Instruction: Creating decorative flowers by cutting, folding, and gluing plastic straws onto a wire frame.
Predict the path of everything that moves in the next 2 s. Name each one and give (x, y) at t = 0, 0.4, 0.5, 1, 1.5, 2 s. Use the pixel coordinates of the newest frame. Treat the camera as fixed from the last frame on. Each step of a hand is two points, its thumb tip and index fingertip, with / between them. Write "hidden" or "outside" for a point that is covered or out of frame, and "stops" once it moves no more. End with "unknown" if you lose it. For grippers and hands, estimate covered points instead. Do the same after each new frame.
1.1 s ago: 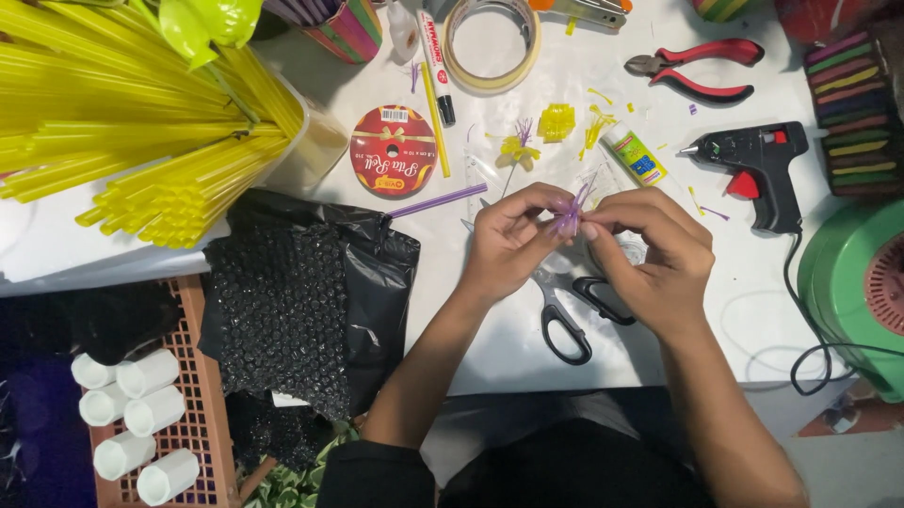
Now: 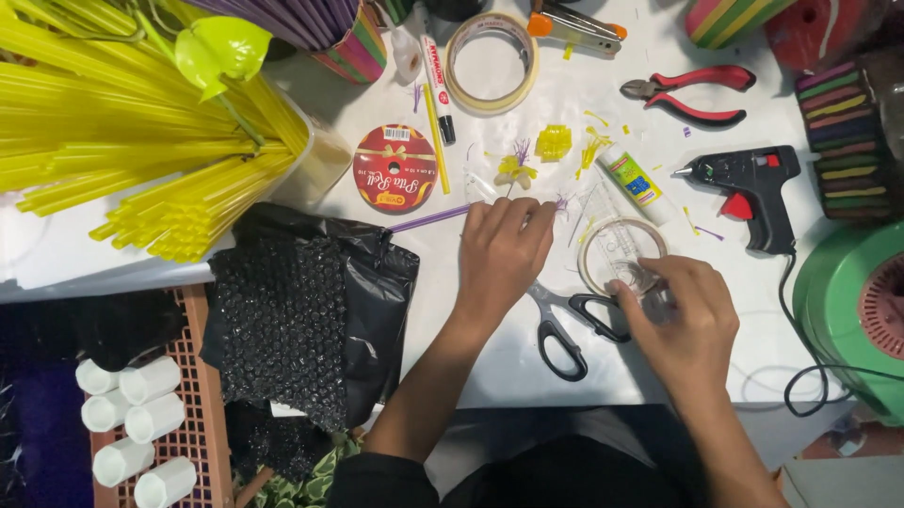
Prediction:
purple fringed straw piece: (558, 206) (549, 192) (551, 191) (522, 171) (495, 164) (486, 146)
short thin wire: (578, 223) (578, 223) (578, 223) (583, 205) (589, 185) hidden
left hand: (547, 208)/(550, 205) (546, 200)/(541, 204) (546, 197)/(542, 203) (521, 187)/(516, 178) (495, 178)/(487, 169) (479, 157)/(472, 151)
right hand: (622, 277)/(644, 264) (617, 247)/(632, 235) (616, 246)/(632, 229) (583, 203)/(603, 205) (600, 151)/(604, 150) (556, 160)/(554, 110)

